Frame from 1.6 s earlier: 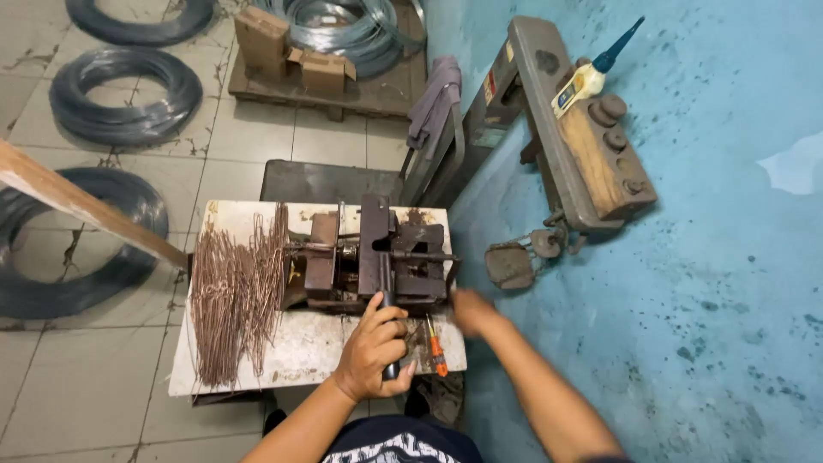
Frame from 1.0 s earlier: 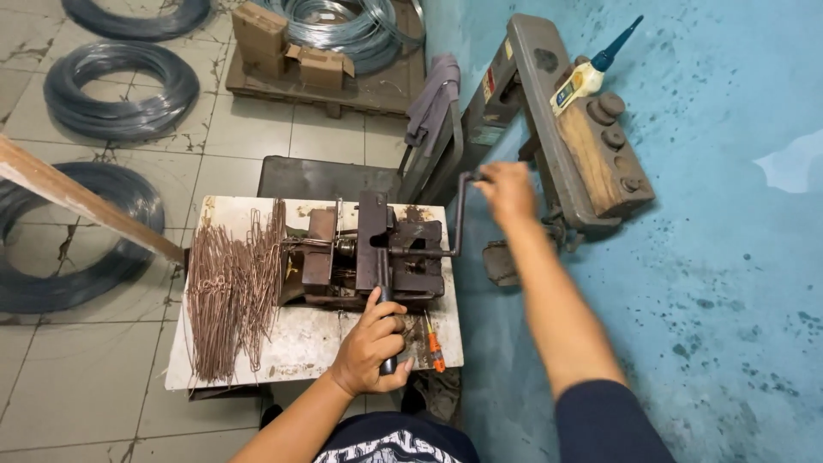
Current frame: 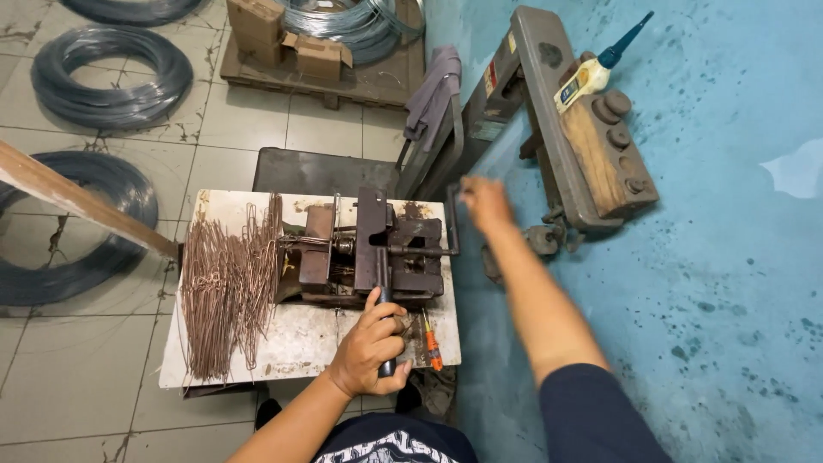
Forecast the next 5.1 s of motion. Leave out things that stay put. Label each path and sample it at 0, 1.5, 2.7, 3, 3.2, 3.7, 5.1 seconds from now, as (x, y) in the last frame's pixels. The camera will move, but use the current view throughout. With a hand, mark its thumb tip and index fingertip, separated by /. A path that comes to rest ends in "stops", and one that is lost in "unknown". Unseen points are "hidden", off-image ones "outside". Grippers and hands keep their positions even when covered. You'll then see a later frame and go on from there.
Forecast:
metal hand crank: (453, 221) (471, 288) (459, 291) (486, 280) (487, 283) (465, 277) (460, 261)
clamp lever with black handle: (382, 277) (382, 275) (384, 274) (381, 239) (379, 171) (370, 110) (367, 100)
left hand: (408, 363)/(392, 357) (407, 358)/(391, 355) (409, 359)/(398, 352) (434, 278)/(412, 283) (427, 150)/(395, 156) (380, 90)/(369, 66) (266, 251)/(269, 238)
right hand: (463, 195)/(462, 179) (497, 342)/(492, 326) (442, 330)/(489, 343) (493, 311)/(519, 343) (494, 315)/(522, 348) (450, 313)/(465, 299) (454, 306)/(466, 287)

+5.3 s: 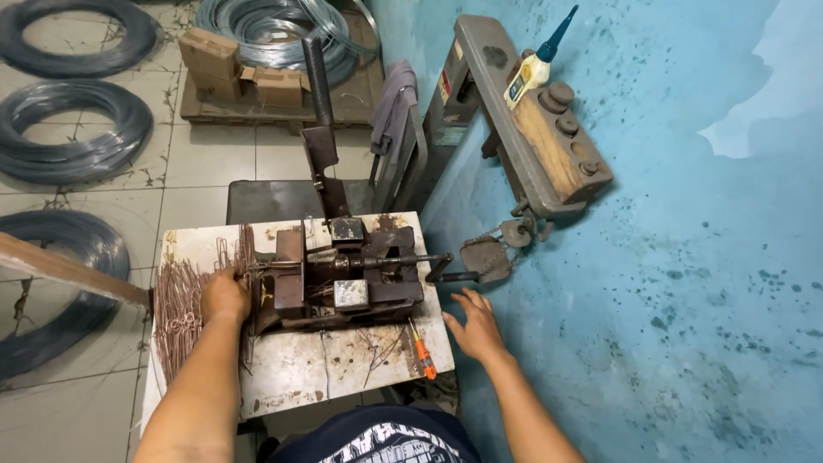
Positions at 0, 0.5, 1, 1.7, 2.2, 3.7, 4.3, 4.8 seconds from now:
metal hand crank: (440, 268) (440, 268) (440, 268) (440, 268) hidden (441, 269) (440, 278) (425, 242)
bent copper wire piece: hidden (242, 269) (193, 258) (301, 278) (330, 268) (318, 258) hidden hidden
left hand: (246, 287)/(246, 283) (237, 285)/(238, 276) (173, 242)/(175, 233) (262, 280)/(265, 270) (291, 287)/(292, 265) (303, 278)/(313, 268) (308, 288)/(312, 268) (310, 304)/(320, 254)
right hand: (445, 317)/(452, 298) (441, 319)/(446, 301) (428, 316)/(436, 313) (374, 295)/(368, 295) (384, 264)/(384, 269) (445, 288)/(453, 265) (438, 277)/(440, 289) (432, 275)/(424, 232)

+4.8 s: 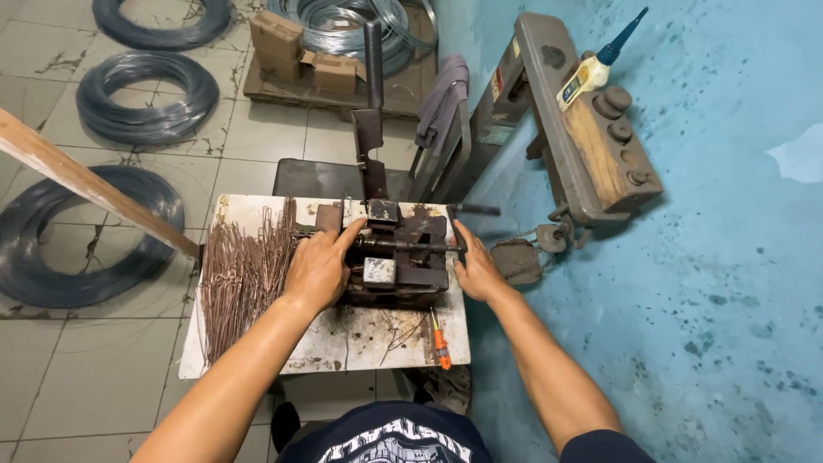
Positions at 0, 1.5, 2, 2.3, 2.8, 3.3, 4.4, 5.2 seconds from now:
metal hand crank: (457, 231) (456, 276) (477, 221) (457, 238) (480, 259) (459, 260) (464, 290) (459, 274)
clamp lever with black handle: (374, 105) (386, 263) stops
left hand: (340, 273)/(355, 227) (419, 328)/(417, 313) (416, 357)/(398, 351) (411, 347)/(400, 349) stops
right hand: (459, 264)/(457, 221) (450, 335)/(452, 300) (505, 204)/(518, 189) (461, 216)/(460, 221) (517, 284)/(508, 274) (468, 290)/(465, 290) (481, 349)/(480, 334) (456, 320)/(461, 315)

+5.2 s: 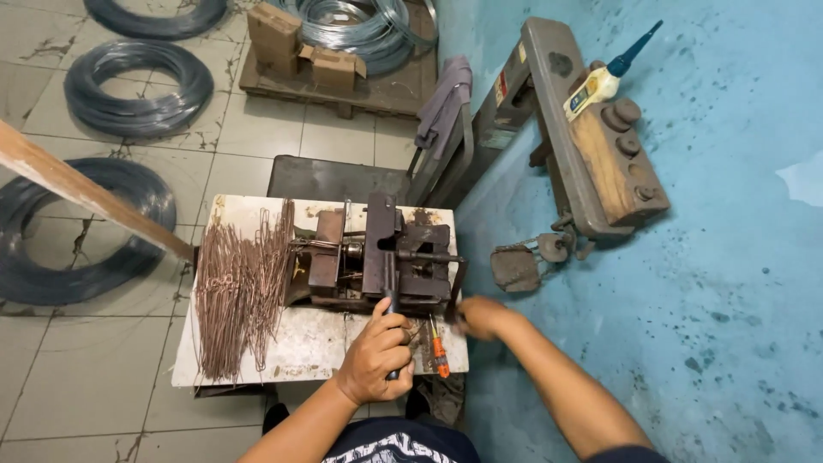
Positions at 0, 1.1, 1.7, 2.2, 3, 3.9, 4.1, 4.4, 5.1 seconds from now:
metal hand crank: (458, 283) (461, 271) (506, 314) (508, 318) (486, 294) (476, 294) (477, 295) (476, 298) (470, 281)
clamp lever with black handle: (390, 280) (390, 279) (391, 280) (393, 256) (382, 120) (380, 110) stops
left hand: (409, 362)/(400, 364) (410, 360)/(400, 363) (409, 361)/(401, 362) (431, 307)/(415, 310) (382, 121)/(375, 83) (343, 236)/(343, 237) (344, 240)/(348, 240) (347, 247)/(351, 243) (265, 297)/(260, 290)
right hand: (455, 330)/(460, 324) (451, 308)/(453, 297) (485, 356)/(516, 356) (477, 345)/(503, 357) (454, 310)/(467, 310) (455, 312)/(465, 312) (455, 313)/(465, 313) (455, 315)/(466, 315) (451, 318)/(461, 300)

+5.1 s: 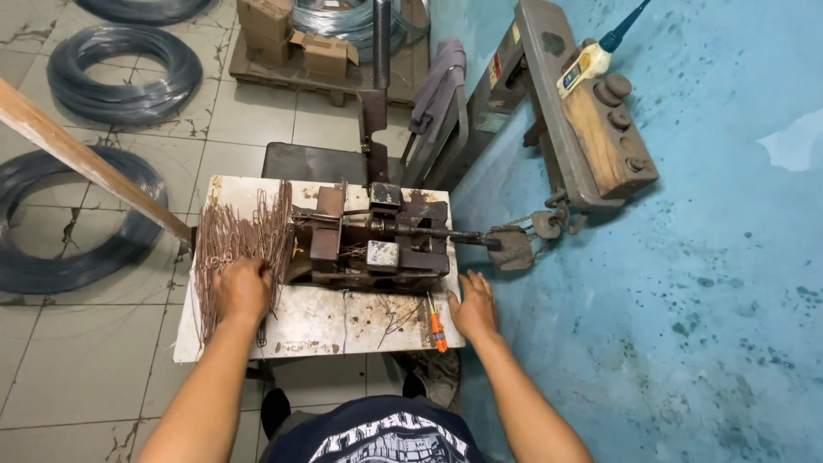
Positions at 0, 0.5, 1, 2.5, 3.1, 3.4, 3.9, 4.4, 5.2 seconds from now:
metal hand crank: (460, 238) (460, 238) (460, 238) (460, 238) (460, 238) (460, 238) (468, 240) (465, 216) (459, 245)
bent copper wire piece: hidden hidden (267, 206) (355, 218) (350, 215) (350, 214) hidden hidden hidden
left hand: (266, 276)/(262, 269) (275, 267)/(271, 265) (269, 205)/(257, 188) (347, 243)/(346, 218) (358, 237)/(351, 227) (342, 243)/(344, 233) (343, 240)/(346, 226) (343, 253)/(360, 203) (388, 52)/(349, 24)
right hand: (450, 295)/(460, 277) (459, 316)/(466, 309) (436, 308)/(436, 301) (398, 225)/(398, 223) (359, 268)/(360, 267) (402, 262)/(401, 259) (459, 252)/(460, 243) (455, 253)/(461, 206) (438, 304)/(452, 310)

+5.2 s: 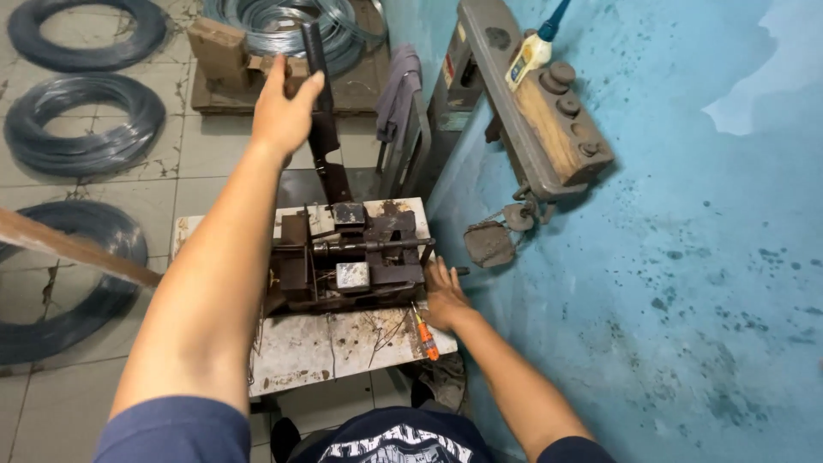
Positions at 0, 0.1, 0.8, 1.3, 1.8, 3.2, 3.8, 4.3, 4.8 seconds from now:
metal hand crank: (426, 256) (426, 256) (429, 268) (440, 212) (430, 259) (430, 196) (442, 262) (423, 218) (439, 270)
clamp lever with black handle: (323, 113) (321, 111) (358, 269) stops
left hand: (319, 76)/(278, 54) (332, 62)/(292, 43) (396, 330)/(386, 323) (399, 353)/(380, 350) (394, 347)/(383, 346) stops
right hand: (419, 315)/(435, 319) (419, 314)/(435, 315) (435, 325)/(433, 293) (472, 193)/(482, 178) (441, 310)/(437, 282) (448, 165)/(453, 148) (479, 315)/(472, 300) (431, 203)/(426, 191) (466, 328)/(470, 320)

